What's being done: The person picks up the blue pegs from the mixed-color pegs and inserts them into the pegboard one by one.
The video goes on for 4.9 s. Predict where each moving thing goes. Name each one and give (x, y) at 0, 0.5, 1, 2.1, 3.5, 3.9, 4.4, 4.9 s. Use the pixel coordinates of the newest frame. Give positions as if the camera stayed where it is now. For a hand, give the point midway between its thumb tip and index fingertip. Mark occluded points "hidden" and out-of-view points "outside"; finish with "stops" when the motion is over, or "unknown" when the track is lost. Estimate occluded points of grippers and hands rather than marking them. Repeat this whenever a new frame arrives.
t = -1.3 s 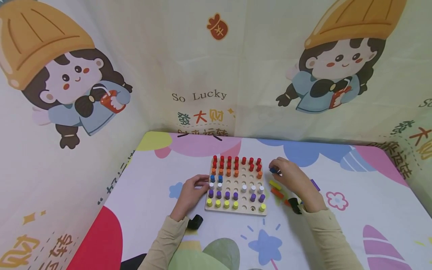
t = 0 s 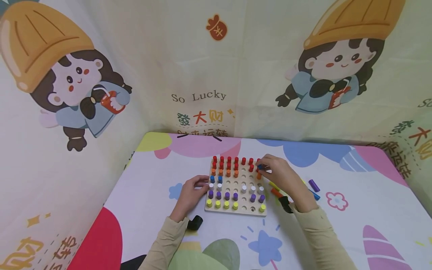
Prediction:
blue wooden peg: (261, 167) (256, 167) (251, 168) (240, 171) (231, 175) (230, 176) stops
right hand: (258, 172) (253, 172) (247, 173) (235, 177) (227, 181) (226, 183) stops

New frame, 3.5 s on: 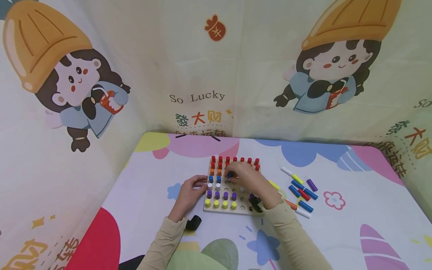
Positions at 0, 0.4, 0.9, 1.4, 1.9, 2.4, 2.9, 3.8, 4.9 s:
right hand: (226, 181) (225, 183) (224, 184) (223, 184) (227, 182) (232, 184) (242, 183) (262, 182) (284, 185)

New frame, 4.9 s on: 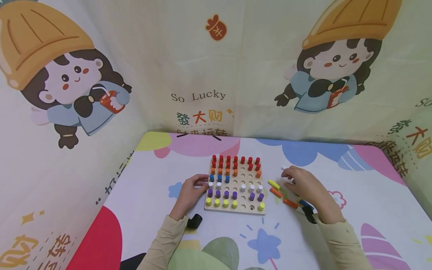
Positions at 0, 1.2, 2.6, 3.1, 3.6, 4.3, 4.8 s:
blue wooden peg: hidden (293, 187) (286, 180) (282, 175) (276, 172) (266, 171) (260, 171)
right hand: (284, 184) (291, 192) (282, 184) (279, 181) (273, 179) (263, 176) (258, 176)

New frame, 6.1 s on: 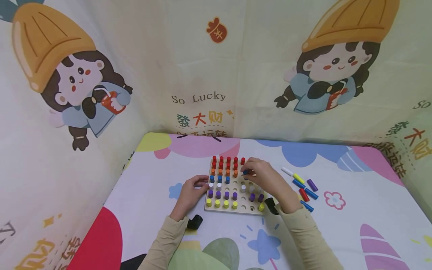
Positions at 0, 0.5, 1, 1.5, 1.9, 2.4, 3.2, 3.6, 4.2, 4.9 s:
blue wooden peg: (246, 172) (242, 173) (240, 173) (238, 174) (238, 175) (236, 177) stops
right hand: (243, 178) (239, 178) (236, 179) (234, 181) (233, 182) (232, 184) (235, 184) (242, 183) (254, 183) (266, 182)

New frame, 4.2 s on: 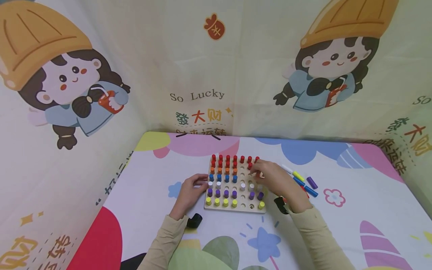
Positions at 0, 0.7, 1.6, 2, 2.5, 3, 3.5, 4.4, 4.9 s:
blue wooden peg: (298, 181) hidden hidden hidden hidden (296, 179) (295, 179) (291, 176) (286, 174)
right hand: (253, 181) (265, 180) (282, 180) (286, 179) (290, 181) (294, 183) (293, 183) (287, 179) (283, 178)

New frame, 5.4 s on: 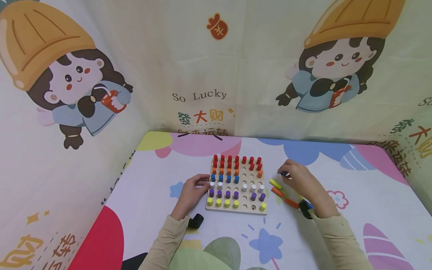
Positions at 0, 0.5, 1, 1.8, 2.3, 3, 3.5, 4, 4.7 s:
blue wooden peg: (284, 173) (279, 172) (273, 172) (266, 172) (262, 173) (255, 174) (252, 175) (249, 176) (246, 178)
right hand: (282, 179) (277, 178) (271, 178) (263, 178) (257, 179) (253, 181) (249, 181) (246, 183) (243, 184)

